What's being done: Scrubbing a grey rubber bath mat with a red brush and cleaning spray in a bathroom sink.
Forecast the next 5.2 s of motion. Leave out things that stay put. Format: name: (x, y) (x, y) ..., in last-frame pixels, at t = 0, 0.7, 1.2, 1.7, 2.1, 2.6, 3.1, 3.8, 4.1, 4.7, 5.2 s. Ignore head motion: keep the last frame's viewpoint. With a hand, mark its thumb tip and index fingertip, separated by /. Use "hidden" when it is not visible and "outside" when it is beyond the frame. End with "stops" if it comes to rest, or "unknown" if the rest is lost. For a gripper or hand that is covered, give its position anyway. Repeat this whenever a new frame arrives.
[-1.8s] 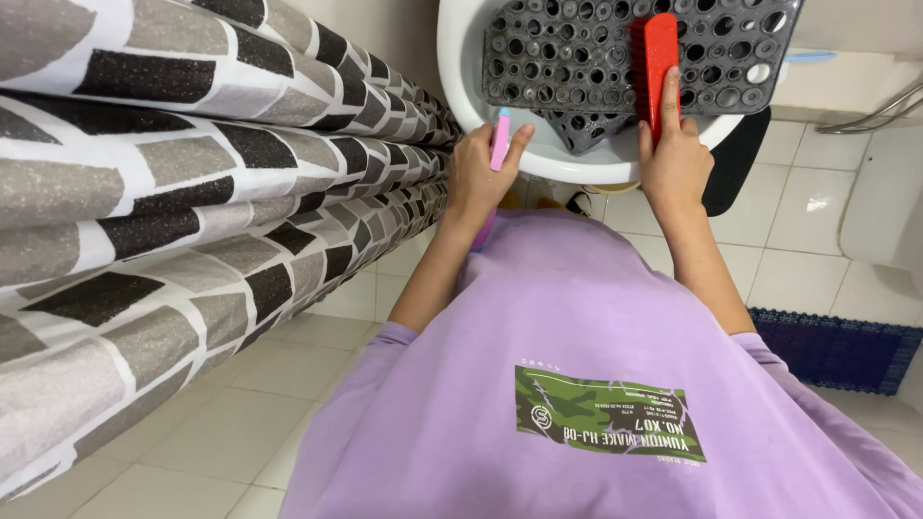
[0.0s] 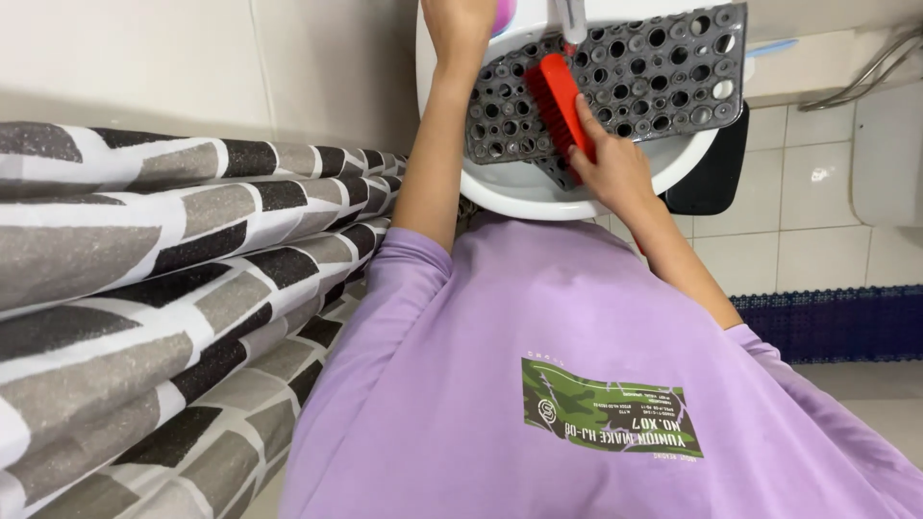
red scrubbing brush: (564, 107) (594, 93) (538, 119) (530, 129) (518, 139) (501, 134) (595, 106) (617, 86) (646, 72) (718, 73) (691, 80)
right hand: (575, 152)/(586, 91) (613, 139)/(614, 83) (582, 162)/(592, 160) (584, 158)/(570, 139) (576, 167)/(564, 147) (533, 175)/(529, 142) (615, 150)/(626, 147) (619, 137)/(625, 103) (653, 126)/(659, 113) (703, 118)/(707, 91) (683, 124)/(696, 63)

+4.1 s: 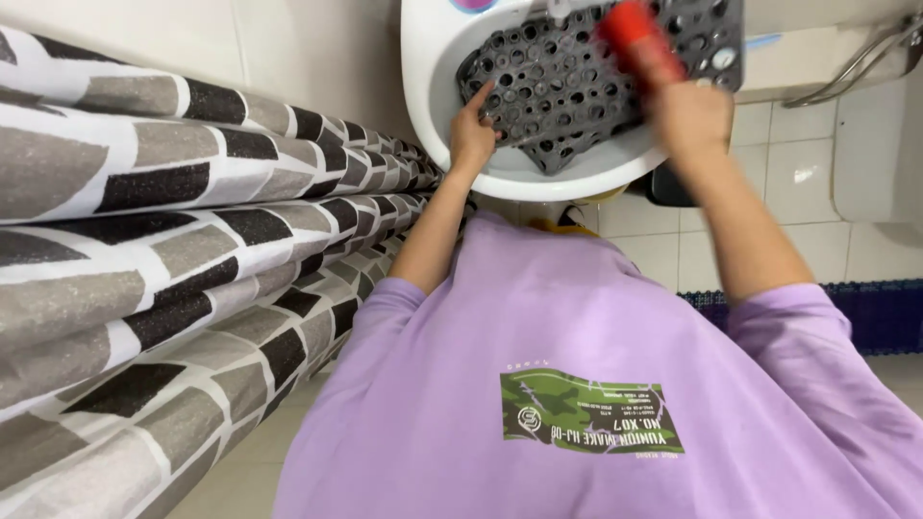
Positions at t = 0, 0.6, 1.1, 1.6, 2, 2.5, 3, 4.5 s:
red scrubbing brush: (646, 52) (718, 52) (692, 55) (728, 67) (730, 56) (722, 22) (724, 20) (700, 52)
left hand: (483, 130)/(493, 83) (484, 123)/(492, 85) (490, 128)/(488, 83) (476, 118)/(485, 99) (491, 99)/(501, 107) (501, 109)/(509, 109) (501, 110)/(506, 106) (530, 116)/(529, 105)
right hand: (652, 107)/(659, 94) (702, 98)/(707, 70) (683, 100)/(697, 37) (711, 91)/(733, 66) (705, 83)/(758, 44) (707, 78)/(712, 25) (697, 65)/(714, 9) (692, 74)/(742, 9)

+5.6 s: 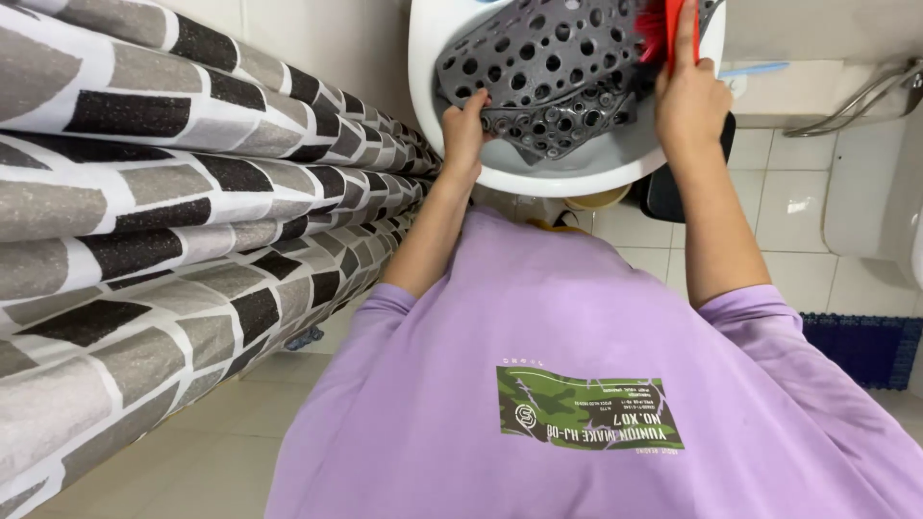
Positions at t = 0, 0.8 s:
red scrubbing brush: (675, 29) (683, 66)
left hand: (481, 90)/(492, 101) (541, 139)/(487, 87)
right hand: (649, 81)/(668, 15) (675, 77)/(682, 76)

